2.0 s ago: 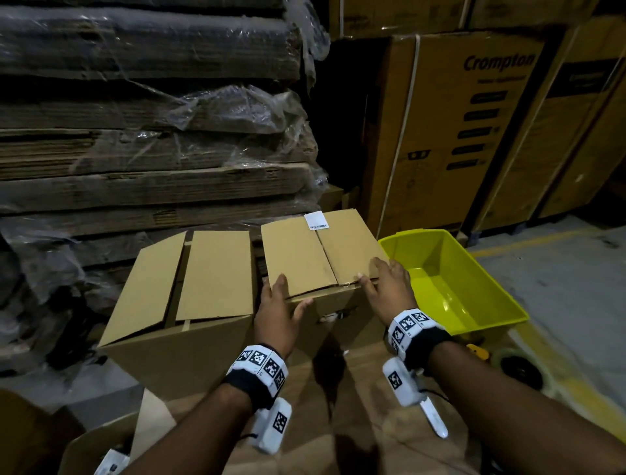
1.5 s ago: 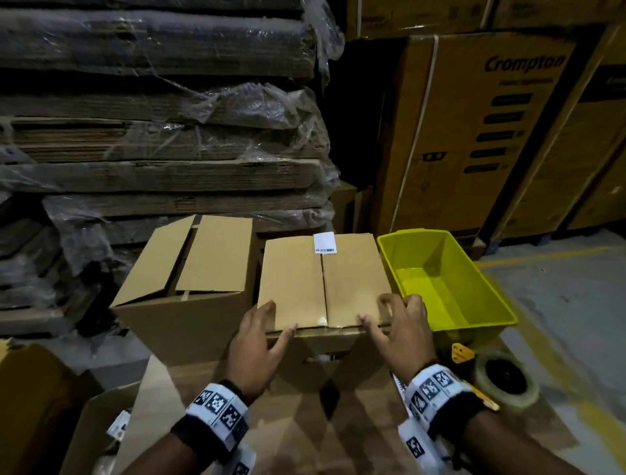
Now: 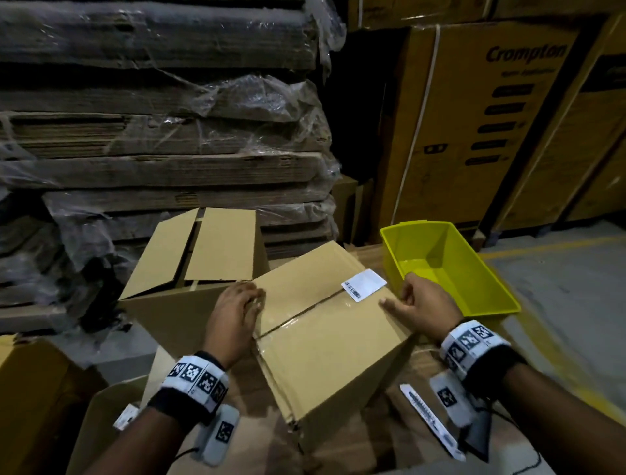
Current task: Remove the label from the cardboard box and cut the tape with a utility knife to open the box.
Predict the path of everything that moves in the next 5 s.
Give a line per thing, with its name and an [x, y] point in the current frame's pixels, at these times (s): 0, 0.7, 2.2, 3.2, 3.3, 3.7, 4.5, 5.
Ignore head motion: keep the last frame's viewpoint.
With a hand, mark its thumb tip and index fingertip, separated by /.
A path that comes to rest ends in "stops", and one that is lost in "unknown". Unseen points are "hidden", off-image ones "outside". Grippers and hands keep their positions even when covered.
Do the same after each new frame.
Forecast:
taped cardboard box: [328, 338] [329, 336] [334, 337] [346, 312] [345, 310] [333, 307] [335, 312] [335, 313]
white barcode label: [364, 285] [364, 286] [367, 295] [395, 287] [395, 290] [374, 307] [357, 331] [358, 332]
left hand: [259, 304]/[261, 292] [262, 300]/[266, 287] [266, 301]/[268, 291] [292, 281]/[291, 270] [292, 280]/[292, 266] [290, 298]/[258, 270] [319, 318]/[313, 299] [319, 319]/[312, 301]
right hand: [382, 299]/[405, 297] [365, 282]/[369, 266] [362, 295]/[365, 284] [395, 291]/[406, 280] [391, 292]/[416, 265] [396, 282]/[403, 268] [348, 355]/[356, 316] [370, 364]/[383, 335]

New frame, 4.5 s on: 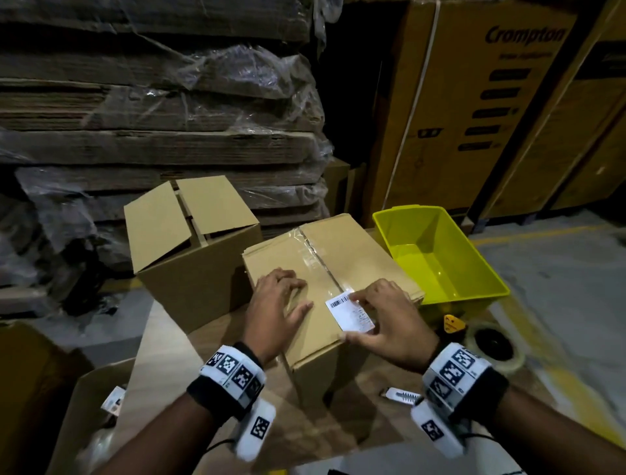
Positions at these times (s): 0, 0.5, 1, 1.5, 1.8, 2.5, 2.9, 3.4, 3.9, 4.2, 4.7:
white barcode label: [349, 313] [350, 314] [350, 314] [349, 313] [342, 308] [340, 299] [349, 299] [363, 299] [436, 350] [444, 344] [322, 435]
left hand: [311, 301]/[305, 281] [311, 301]/[304, 283] [311, 300]/[305, 281] [310, 300]/[305, 281] [311, 299]/[305, 280] [311, 299]/[305, 280] [312, 297]/[324, 275] [309, 297]/[320, 275] [312, 298]/[323, 276] [316, 302]/[325, 283] [255, 340]/[255, 321]
right hand: [341, 337]/[349, 298] [362, 345]/[375, 317] [351, 345]/[363, 315] [346, 341]/[361, 315] [342, 340]/[351, 333] [338, 348]/[339, 327] [340, 324]/[341, 317] [356, 308]/[364, 294] [436, 355]/[462, 317] [450, 360]/[473, 322] [342, 445]/[341, 431]

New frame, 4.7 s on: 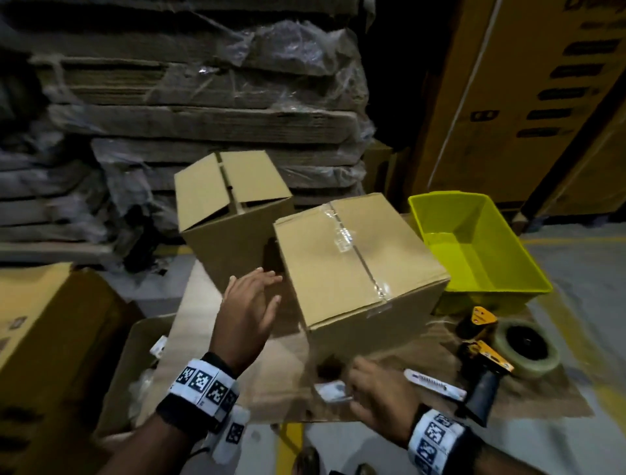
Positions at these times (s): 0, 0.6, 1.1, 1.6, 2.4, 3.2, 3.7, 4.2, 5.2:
white barcode label: [333, 392] [246, 361] [253, 371] hidden hidden hidden hidden hidden hidden
white utility knife: [435, 385] [435, 385] [435, 385] [418, 377] [405, 352] [423, 327] [424, 323] [420, 323] [420, 328]
left hand: [279, 298]/[281, 282] [228, 330]/[234, 315] [277, 306]/[287, 295] [370, 302]/[372, 280] [369, 304]/[360, 268] [367, 312]/[363, 273] [366, 310]/[362, 274] [366, 309]/[363, 274] [364, 309]/[358, 279]
right hand: [350, 406]/[351, 393] [263, 390]/[256, 357] [293, 386]/[285, 371] [427, 379]/[421, 365] [412, 359]/[411, 340] [417, 329]/[418, 303] [416, 323]/[419, 299] [411, 324]/[413, 300] [411, 327]/[414, 305]

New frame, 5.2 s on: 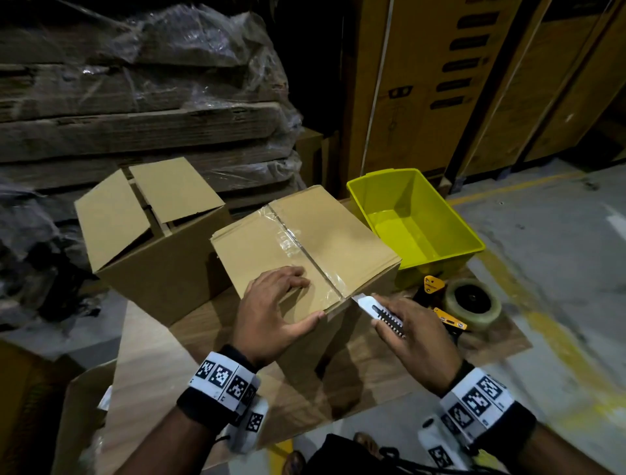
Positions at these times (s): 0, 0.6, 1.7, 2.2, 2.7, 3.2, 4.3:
taped cardboard box: [306, 271] [304, 272] [303, 274] [304, 274] [304, 274] [295, 277] [298, 282]
white utility knife: [380, 315] [366, 319] [358, 322] [352, 328] [371, 286] [296, 212] [275, 208]
left hand: [322, 314]/[310, 284] [322, 316]/[310, 289] [319, 314]/[306, 287] [323, 322]/[308, 283] [322, 315]/[309, 292] [307, 288]/[284, 246] [265, 218]/[262, 203]
right hand: [372, 320]/[370, 296] [359, 322]/[355, 297] [351, 326]/[349, 299] [345, 334]/[338, 314] [365, 300]/[365, 272] [308, 222]/[292, 201] [289, 211]/[282, 215]

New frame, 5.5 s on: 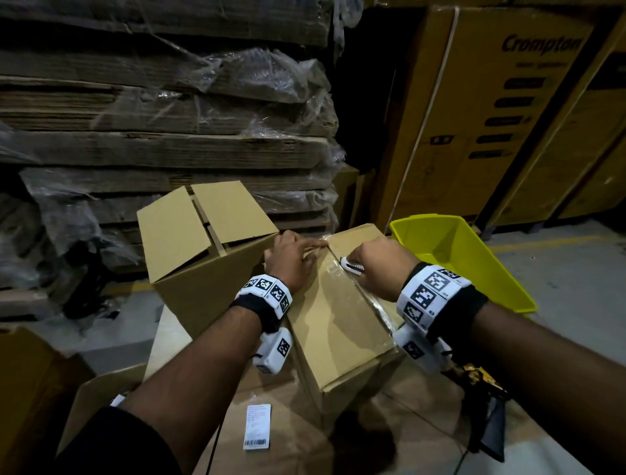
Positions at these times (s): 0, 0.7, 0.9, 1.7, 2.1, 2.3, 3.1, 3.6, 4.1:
taped cardboard box: [342, 318] [350, 311] [352, 311] [357, 316] [358, 318] [361, 316] [355, 314] stops
white utility knife: [352, 265] [393, 318] [402, 330] [447, 335] [413, 310] [420, 302] [373, 256] [349, 248] [330, 225]
left hand: [318, 249]/[326, 241] [318, 250]/[326, 241] [318, 250]/[325, 242] [356, 291]/[352, 265] [379, 325]/[362, 292] [379, 325]/[363, 290] [354, 284]/[347, 260] stops
right hand: [359, 264]/[366, 273] [399, 320]/[388, 319] [423, 348]/[403, 340] [439, 365]/[441, 317] [408, 352]/[416, 324] [411, 332]/[419, 314] [377, 273]/[364, 242] [354, 253]/[344, 243] [330, 229]/[335, 208]

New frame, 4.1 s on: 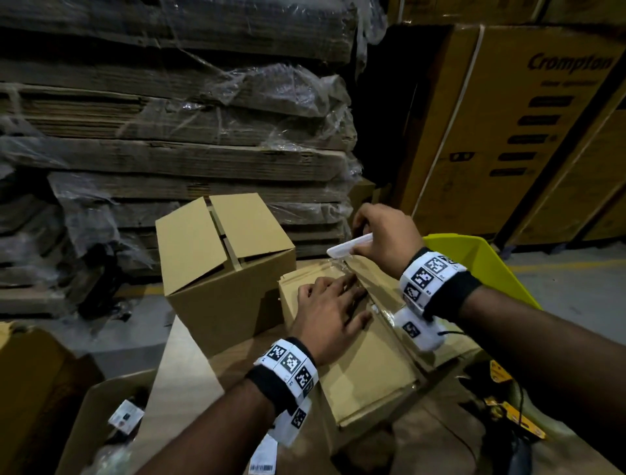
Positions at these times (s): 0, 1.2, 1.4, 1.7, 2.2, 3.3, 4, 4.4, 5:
white utility knife: [350, 246] [342, 224] [355, 203] [368, 219] [378, 259] [350, 261] [386, 278] [387, 256] [417, 265]
left hand: [370, 309]/[368, 284] [368, 308]/[364, 282] [368, 309]/[364, 281] [369, 302]/[361, 280] [368, 295]/[356, 283] [365, 291]/[356, 279] [333, 264]/[328, 268] [277, 276]/[284, 277] [370, 337]/[348, 287]
right hand: [350, 250]/[356, 228] [339, 215]/[347, 211] [352, 206]/[357, 204] [371, 217]/[377, 212] [382, 262]/[381, 250] [368, 265]/[354, 261] [385, 330]/[402, 281] [395, 309]/[403, 272] [421, 297]/[438, 293]

